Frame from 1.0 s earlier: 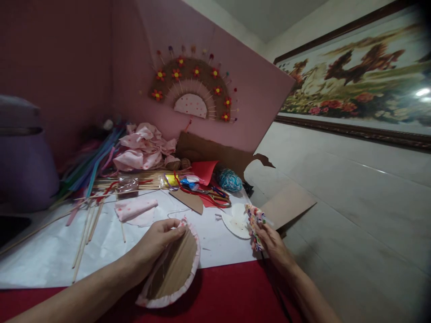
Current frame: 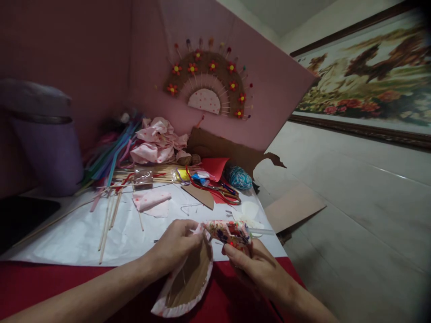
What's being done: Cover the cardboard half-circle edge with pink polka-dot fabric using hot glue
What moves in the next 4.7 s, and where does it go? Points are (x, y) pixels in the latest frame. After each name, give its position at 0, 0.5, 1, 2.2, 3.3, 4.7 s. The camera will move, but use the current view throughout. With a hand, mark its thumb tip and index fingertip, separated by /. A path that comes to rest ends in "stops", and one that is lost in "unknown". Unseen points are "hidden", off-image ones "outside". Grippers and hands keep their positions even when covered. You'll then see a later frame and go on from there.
floral-patterned hot glue gun: (232, 236) (231, 233) (231, 232) (234, 236) (270, 212) (258, 232)
left hand: (210, 230)/(210, 241) (210, 231)/(209, 242) (209, 230)/(208, 243) (212, 231)/(210, 244) (210, 228)/(207, 240) (214, 235)/(202, 237)
right hand: (224, 243)/(239, 268) (222, 241)/(239, 263) (223, 240)/(235, 262) (228, 246)/(241, 266) (264, 216)/(262, 227) (212, 220)/(214, 235)

